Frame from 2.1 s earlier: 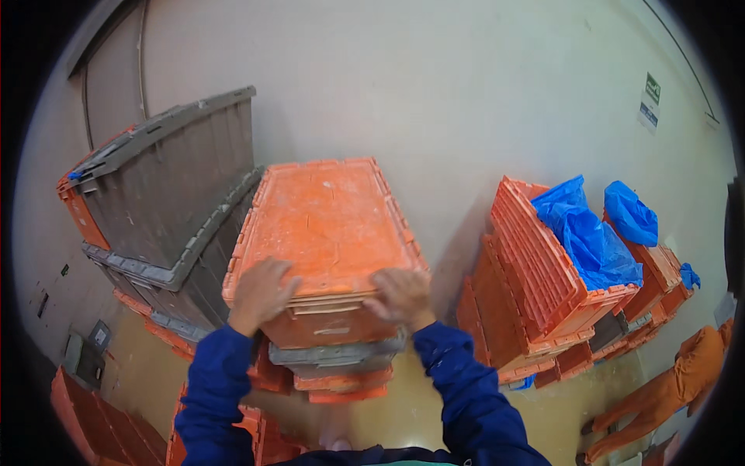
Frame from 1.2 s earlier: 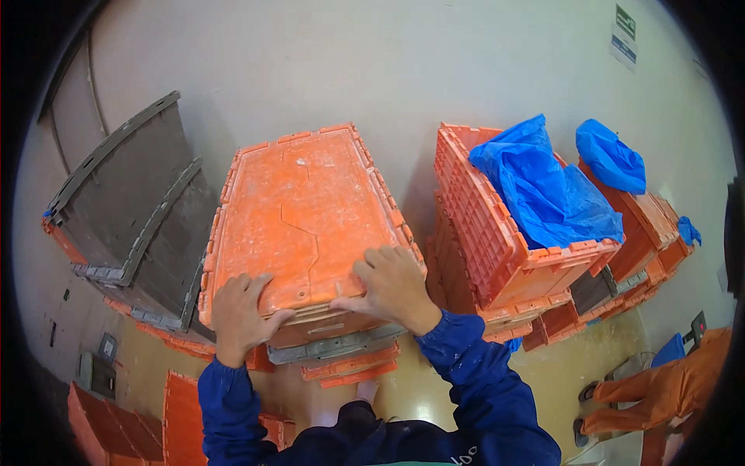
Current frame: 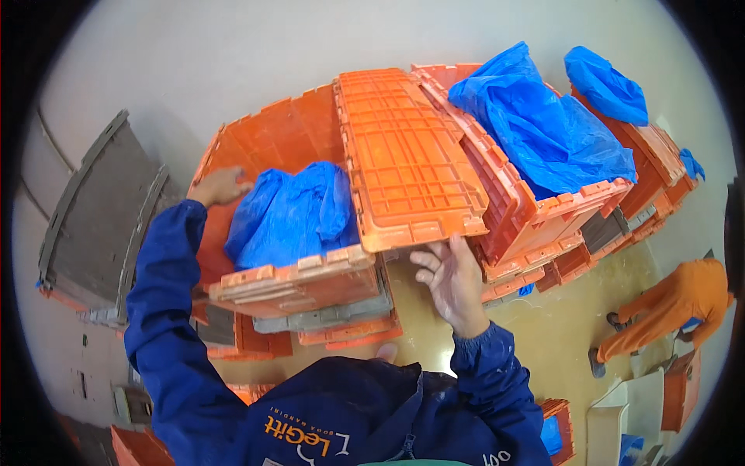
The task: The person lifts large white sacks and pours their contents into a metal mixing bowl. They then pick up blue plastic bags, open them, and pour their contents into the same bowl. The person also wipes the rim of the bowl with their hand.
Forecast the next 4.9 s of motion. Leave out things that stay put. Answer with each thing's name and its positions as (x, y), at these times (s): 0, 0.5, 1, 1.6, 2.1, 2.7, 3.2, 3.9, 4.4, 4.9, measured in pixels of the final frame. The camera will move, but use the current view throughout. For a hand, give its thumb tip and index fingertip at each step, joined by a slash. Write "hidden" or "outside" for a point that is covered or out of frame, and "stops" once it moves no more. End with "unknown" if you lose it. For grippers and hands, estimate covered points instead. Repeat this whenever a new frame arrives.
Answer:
orange crate with hinged lids: (297, 204) (310, 190) stops
crumpled blue plastic bag: (291, 216) (319, 222) (316, 169) (512, 22) (561, 33) (561, 33) (561, 33) hidden hidden hidden
blue plastic liner bag: (536, 126) (536, 126) (536, 126) (536, 126) (573, 101) (676, 75) hidden outside outside outside
left hand: (254, 190)/(242, 177) (304, 200)/(302, 212) (315, 155)/(322, 149) (502, 53)/(539, 55) (557, 74)/(557, 61) unknown
right hand: (458, 238)/(440, 236) (459, 401)/(458, 404) (446, 402)/(446, 403) (509, 432)/(506, 434) (420, 459)/(421, 462) (458, 429)/(458, 430) outside outside outside outside

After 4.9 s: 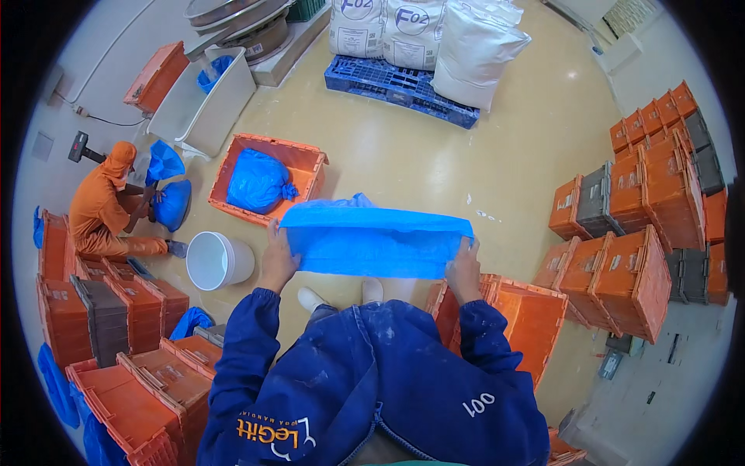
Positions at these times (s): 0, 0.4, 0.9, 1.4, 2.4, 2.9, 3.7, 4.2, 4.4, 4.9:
blue plastic liner bag: (377, 239) (373, 248) (370, 241) (305, 213) (177, 285) (209, 317) (216, 286) (244, 296) (240, 293) (234, 294)
white plastic bucket: (219, 260) (219, 260) (219, 260) (219, 260) (219, 260) (219, 260) (219, 260) (219, 260) (247, 269) (276, 272)
left hand: (296, 255)/(288, 225) (296, 253)/(282, 219) (282, 255)/(276, 222) (258, 218)/(266, 197) (157, 291)/(160, 291) (194, 335)/(203, 331) (198, 282)/(205, 287) (236, 303)/(250, 302) (237, 289)/(255, 286) (252, 305)/(254, 304)
right hand: (455, 259)/(462, 236) (449, 265)/(467, 227) (464, 267)/(465, 232) (276, 230)/(276, 208) (181, 210)/(183, 190) (203, 266)/(212, 258) (236, 262)/(251, 266) (244, 282)/(252, 283) (233, 259)/(237, 259) (272, 270)/(274, 267)

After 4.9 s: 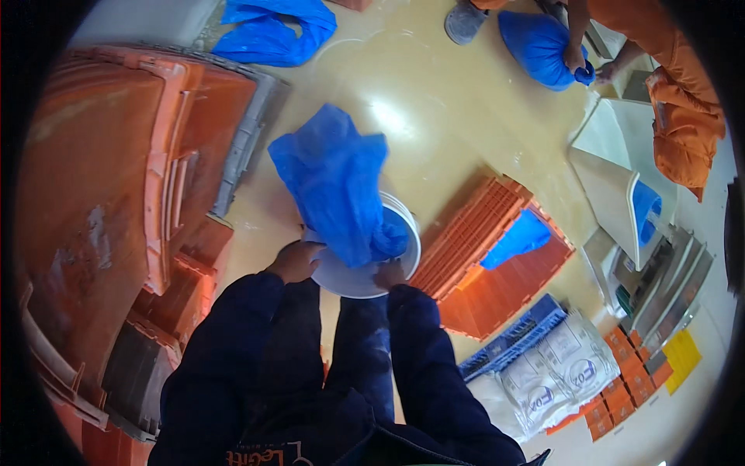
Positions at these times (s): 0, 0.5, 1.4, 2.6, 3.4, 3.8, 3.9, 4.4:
blue plastic liner bag: (338, 186) (333, 200) (343, 252) (398, 95) stops
white plastic bucket: (363, 247) (378, 93) stops
left hand: (315, 257)/(317, 246) (314, 168)/(322, 166) (301, 264)/(298, 238) (274, 282)/(274, 270) (371, 366)/(376, 349) (365, 417)/(370, 405) (374, 401)/(378, 388) (424, 408)/(427, 398)
right hand: (369, 275)/(372, 267) (349, 139)/(349, 138) (402, 268)/(409, 261) (377, 326)/(391, 307) (275, 389)/(278, 386) (288, 412)/(288, 407) (292, 410)/(291, 405) (317, 433)/(316, 428)

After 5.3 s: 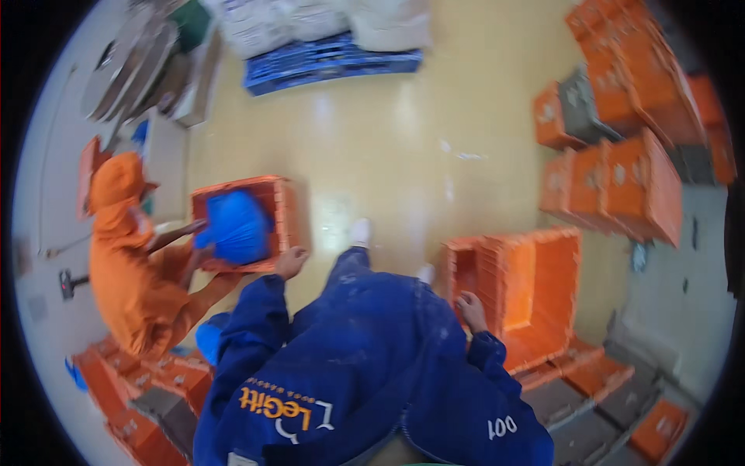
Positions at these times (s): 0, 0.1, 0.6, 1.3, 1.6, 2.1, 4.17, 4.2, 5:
blue bag of powder: (236, 227) (236, 227) (236, 227) (236, 227) (236, 227) (236, 227) (227, 162) stops
left hand: (308, 256)/(305, 252) (321, 262)/(319, 259) (388, 313)/(384, 303) (350, 327)/(342, 317) (315, 325)/(311, 319) (281, 272)/(281, 270) (199, 147)/(205, 154) (200, 147)/(206, 154) (200, 154)/(195, 161)
right hand: (459, 299)/(462, 293) (470, 305)/(474, 299) (483, 330)/(484, 326) (472, 290)/(473, 291) (435, 271)/(435, 268) (428, 226)/(436, 225) (201, 134)/(201, 139) (202, 137)/(202, 141) (202, 156)/(202, 155)

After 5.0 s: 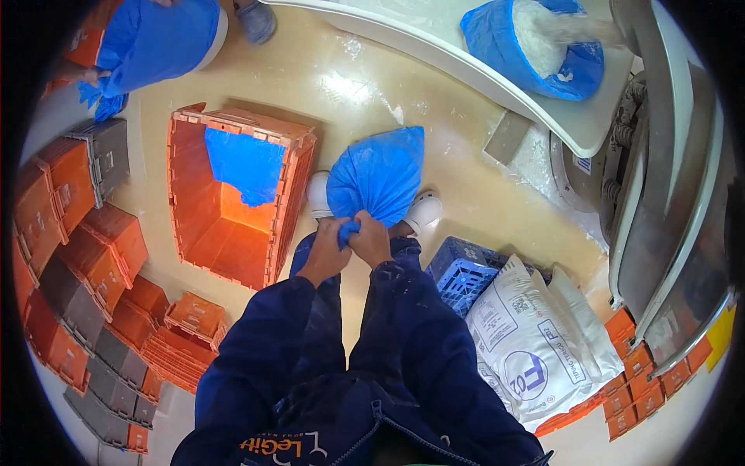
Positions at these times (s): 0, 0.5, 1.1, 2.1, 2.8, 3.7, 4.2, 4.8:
blue bag of powder: (372, 181) (370, 186) (371, 190) (464, 401) (680, 376) hidden hidden hidden
left hand: (349, 245)/(349, 218) (353, 253)/(350, 239) (357, 307)/(361, 305) (380, 230)/(384, 213) unknown
right hand: (355, 228)/(361, 222) (358, 349)/(369, 318) (371, 257)/(377, 249) outside unknown

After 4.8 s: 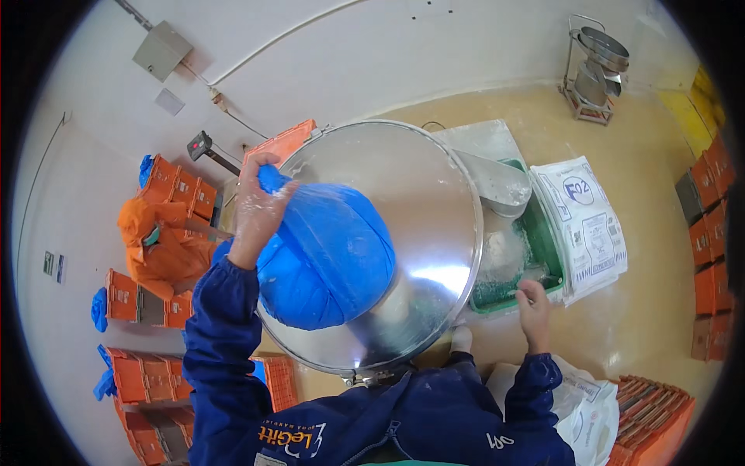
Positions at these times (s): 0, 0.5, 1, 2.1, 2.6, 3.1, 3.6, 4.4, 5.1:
blue bag of powder: (322, 254) (314, 274) (304, 279) (321, 250) (313, 254) (311, 257) (356, 270) (354, 291) (326, 294)
left hand: (295, 183)/(277, 159) (308, 254)/(288, 195) (264, 303)/(269, 300) (274, 309)/(254, 295) (230, 270)/(230, 268) (194, 262)/(210, 249) (487, 255)/(491, 251) (247, 281)/(249, 265) (225, 313)/(226, 307)
right hand: (519, 294)/(524, 283) (319, 211)/(323, 194) (303, 236)/(299, 222) (465, 185)/(468, 176) (427, 215)/(431, 212) (424, 257)/(434, 256) (483, 282)/(506, 281) (459, 281)/(473, 283) (423, 332)/(423, 321)

